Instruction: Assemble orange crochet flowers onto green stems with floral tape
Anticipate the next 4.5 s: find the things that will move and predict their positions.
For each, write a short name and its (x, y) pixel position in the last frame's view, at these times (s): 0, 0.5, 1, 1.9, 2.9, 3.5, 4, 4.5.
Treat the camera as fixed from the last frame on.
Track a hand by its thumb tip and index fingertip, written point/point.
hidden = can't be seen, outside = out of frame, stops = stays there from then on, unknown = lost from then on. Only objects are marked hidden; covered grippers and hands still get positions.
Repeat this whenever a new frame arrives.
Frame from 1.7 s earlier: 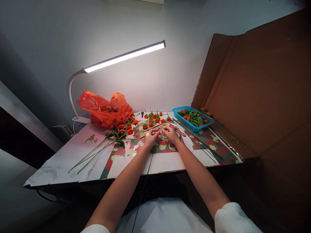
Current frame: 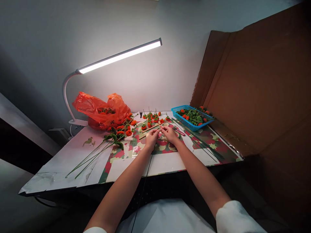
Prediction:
long green wire stem: (145, 180) (145, 179) (145, 176) (144, 138) (147, 117) (153, 117) (151, 120) (155, 121)
light green floral tape roll: hidden hidden hidden (163, 119) (160, 109) (160, 108) (161, 111) (161, 112)
left hand: (161, 129)/(160, 132) (160, 130)/(159, 131) (162, 129)/(160, 130) (157, 111)/(157, 115) (159, 98)/(160, 101) (162, 97)/(161, 102) (161, 99)/(159, 104) (163, 101)/(161, 105)
right hand: (160, 129)/(161, 131) (159, 130)/(158, 131) (160, 129)/(160, 132) (156, 111)/(155, 112) (157, 98)/(157, 100) (159, 97)/(160, 100) (159, 100)/(159, 103) (159, 100)/(159, 103)

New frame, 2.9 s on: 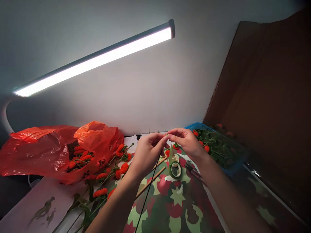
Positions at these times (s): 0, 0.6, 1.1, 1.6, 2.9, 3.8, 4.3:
long green wire stem: (150, 186) (162, 191) (158, 191) (166, 191) (159, 191) (147, 191) (148, 191)
left hand: (171, 138)/(171, 140) (177, 139)/(175, 144) (175, 140)/(170, 144) (177, 142)/(172, 144) (170, 140)/(168, 144) (165, 138)/(164, 144) (171, 138)/(166, 140)
right hand: (167, 136)/(166, 136) (172, 137)/(173, 140) (169, 138)/(170, 141) (169, 137)/(170, 140) (166, 138)/(168, 141) (165, 138)/(163, 135) (166, 135)/(166, 137)

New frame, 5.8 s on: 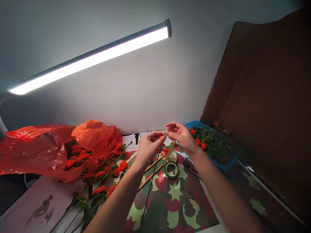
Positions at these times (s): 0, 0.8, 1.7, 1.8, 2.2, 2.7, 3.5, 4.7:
long green wire stem: (151, 185) (154, 185) (154, 188) (154, 189) (149, 193) (147, 198) (154, 194) (153, 191)
left hand: (168, 136)/(167, 136) (166, 133)/(165, 137) (171, 138)/(170, 140) (170, 138)/(170, 140) (172, 147)/(171, 148) (176, 153)/(175, 157) (186, 154)/(182, 157) (167, 139)/(166, 134)
right hand: (166, 132)/(166, 126) (164, 132)/(167, 128) (168, 134)/(168, 134) (171, 135)/(169, 133) (193, 170)/(192, 168) unknown

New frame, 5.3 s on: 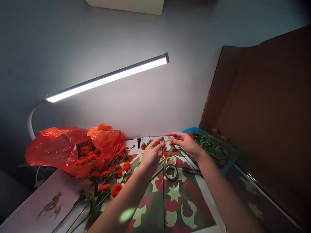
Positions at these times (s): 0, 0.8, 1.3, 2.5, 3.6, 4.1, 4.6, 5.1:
left hand: (163, 142)/(161, 137) (166, 138)/(164, 140) (165, 139)/(164, 139) (166, 141)/(165, 143) (165, 140)/(163, 142) (165, 141)/(163, 141) (168, 143)/(166, 146) (168, 141)/(166, 145)
right hand: (170, 139)/(166, 136) (165, 137)/(165, 134) (164, 140)/(163, 138) (163, 141)/(164, 140) (162, 142)/(162, 145) (163, 141)/(164, 144) stops

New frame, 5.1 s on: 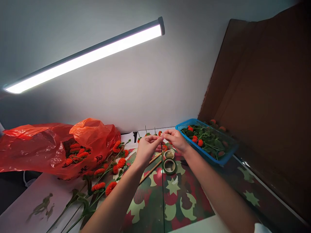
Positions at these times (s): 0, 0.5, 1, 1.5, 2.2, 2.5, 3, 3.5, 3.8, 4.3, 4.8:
long green wire stem: (163, 185) (153, 186) (151, 185) (153, 185) (160, 185) (161, 184) (168, 184) (168, 184) (167, 185) (163, 185) (164, 184)
left hand: (166, 137)/(163, 140) (159, 137)/(158, 143) (159, 137)/(157, 142) (161, 136)/(159, 141) (167, 136)/(169, 143) (168, 138)/(168, 143) stops

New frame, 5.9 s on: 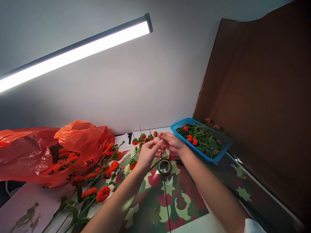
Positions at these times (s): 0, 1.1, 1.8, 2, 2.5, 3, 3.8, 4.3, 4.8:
long green wire stem: (165, 185) (163, 185) (164, 186) (163, 186) (166, 186) (167, 185) (168, 185) (168, 184) (164, 175)

